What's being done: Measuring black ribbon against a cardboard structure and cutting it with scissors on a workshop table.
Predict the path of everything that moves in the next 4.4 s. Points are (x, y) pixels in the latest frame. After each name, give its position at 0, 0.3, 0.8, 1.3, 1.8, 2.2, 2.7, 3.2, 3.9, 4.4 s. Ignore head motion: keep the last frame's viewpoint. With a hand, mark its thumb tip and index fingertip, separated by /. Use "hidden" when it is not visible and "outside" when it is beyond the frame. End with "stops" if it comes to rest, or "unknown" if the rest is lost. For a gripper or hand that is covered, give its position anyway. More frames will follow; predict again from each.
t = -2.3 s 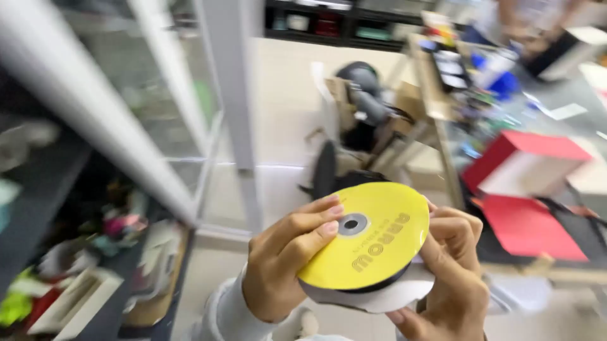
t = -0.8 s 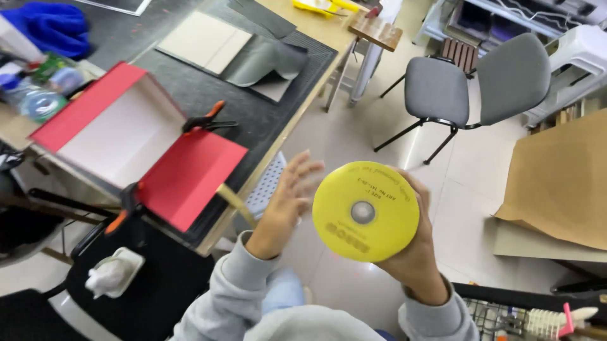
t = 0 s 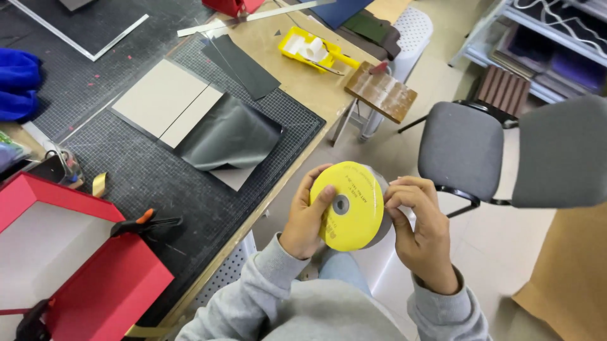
yellow ribbon spool: (347, 206) (354, 127) (326, 83) (274, 78) (242, 84) (243, 104) (147, 138) (160, 146) (208, 226) (218, 222)
small white tape piece: hidden (399, 95) (359, 45) (296, 37) outside (380, 61) (415, 97) hidden hidden hidden
left hand: (335, 189)/(332, 171) (338, 109)/(337, 103) (308, 69)/(300, 60) (251, 62)/(256, 66) (219, 81)/(223, 79) (224, 92)/(230, 88) (132, 124)/(134, 104) (133, 133)/(127, 124) (201, 218)/(186, 237) (229, 202)/(211, 204)
right hand: (394, 203)/(390, 207) (412, 97)/(413, 98) (359, 51)/(365, 45) (300, 35)/(305, 36) outside (399, 38)/(399, 36) (405, 101)/(411, 93) (293, 64)/(288, 58) (252, 129)/(243, 120) (240, 165)/(240, 161)

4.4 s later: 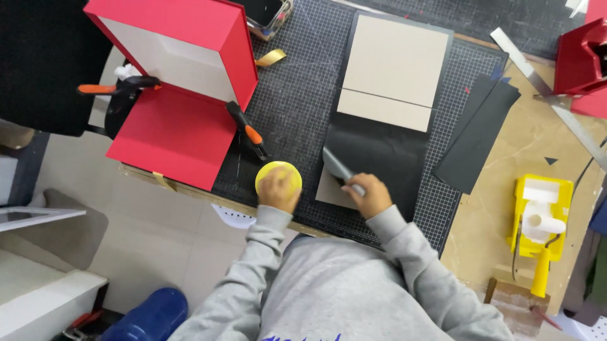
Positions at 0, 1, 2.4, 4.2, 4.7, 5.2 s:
large curled black sheet: (376, 163) (377, 156) (439, 154) outside (585, 299) (583, 293)
left hand: (302, 186)/(292, 171) (341, 197)/(334, 177) (340, 200)/(333, 173) unknown
right hand: (343, 187)/(348, 185) (395, 143)/(397, 142) (498, 156)/(498, 160) outside (575, 340)/(566, 336) outside/(563, 339)

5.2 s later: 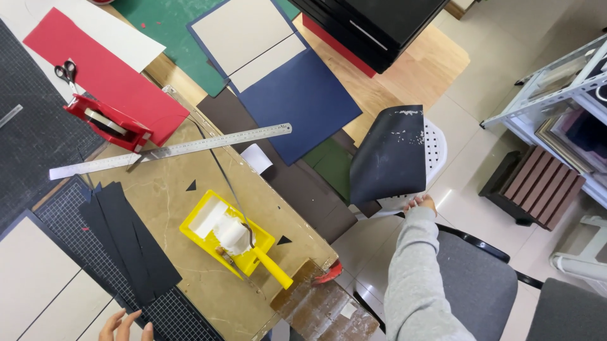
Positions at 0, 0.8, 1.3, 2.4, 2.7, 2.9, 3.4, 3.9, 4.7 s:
left hand: (148, 318)/(140, 312) outside outside outside outside outside outside outside outside
right hand: (425, 197)/(423, 197) (276, 225)/(271, 223) outside outside outside outside outside outside outside

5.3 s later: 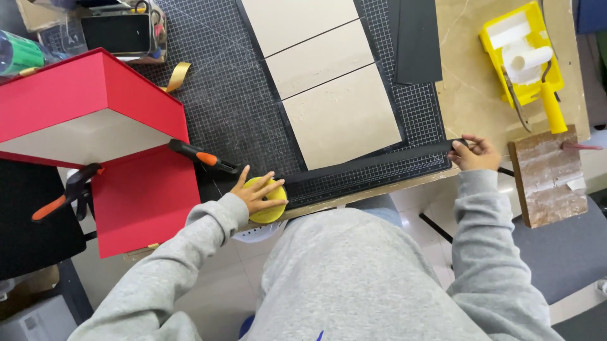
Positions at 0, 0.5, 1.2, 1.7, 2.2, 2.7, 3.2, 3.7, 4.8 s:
yellow ribbon spool: (265, 199) (257, 199) (238, 192) (247, 195) stops
length of black ribbon: (372, 161) (382, 160) (396, 150) (371, 145) (336, 152) (346, 144) (431, 101) (401, 150) (492, 147)
left hand: (254, 206)/(286, 202) (275, 223)/(278, 184) (279, 207)/(278, 192) (434, 132)/(433, 128) (378, 152)/(382, 164) (387, 133)/(388, 134) (551, 96)/(524, 103) (503, 148)/(491, 147) (422, 139)/(436, 136)
right hand: (454, 142)/(461, 137) (470, 136)/(481, 130) (504, 112)/(519, 105) (499, 39)/(496, 30) outside outside (599, 64)/outside (573, 119)/outside (595, 108)/(598, 86)

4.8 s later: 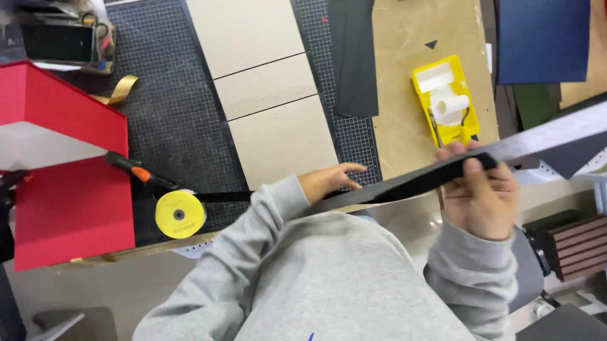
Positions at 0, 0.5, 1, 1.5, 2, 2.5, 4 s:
long steel ruler: (484, 156) (436, 148) (449, 147) (449, 149) (434, 154) (431, 156) (441, 154)
length of black ribbon: (398, 188) (418, 179) (411, 164) (406, 165) (405, 167) (408, 169) (396, 170)
left hand: (344, 174)/(361, 171) (283, 200)/(300, 200) (278, 190)/(276, 186) (279, 192)/(274, 187) (275, 188)/(275, 183) (272, 189)/(272, 183) (265, 193)/(267, 193)
right hand: (470, 163)/(473, 144) (567, 143)/(578, 130) (571, 135)/(565, 122) (564, 137)/(554, 125) (565, 133)/(565, 129) (556, 142)/(565, 130) (538, 141)/(546, 129)

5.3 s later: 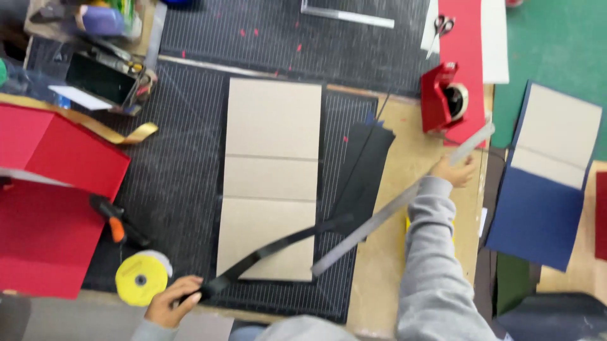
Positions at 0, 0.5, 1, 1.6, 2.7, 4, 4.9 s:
long steel ruler: (403, 200) (424, 198) stops
black-handled scissors: (440, 31) (440, 38) (449, 29) (299, 318) (228, 319) stops
length of black ribbon: (275, 247) hidden hidden (281, 242) (251, 259) (249, 259) (261, 255)
right hand: (447, 154)/(472, 153) (457, 50)/(438, 31) (459, 34)/(463, 36) (302, 330)/(303, 317) (234, 332)/(237, 339) (232, 324)/outside (232, 333)/outside

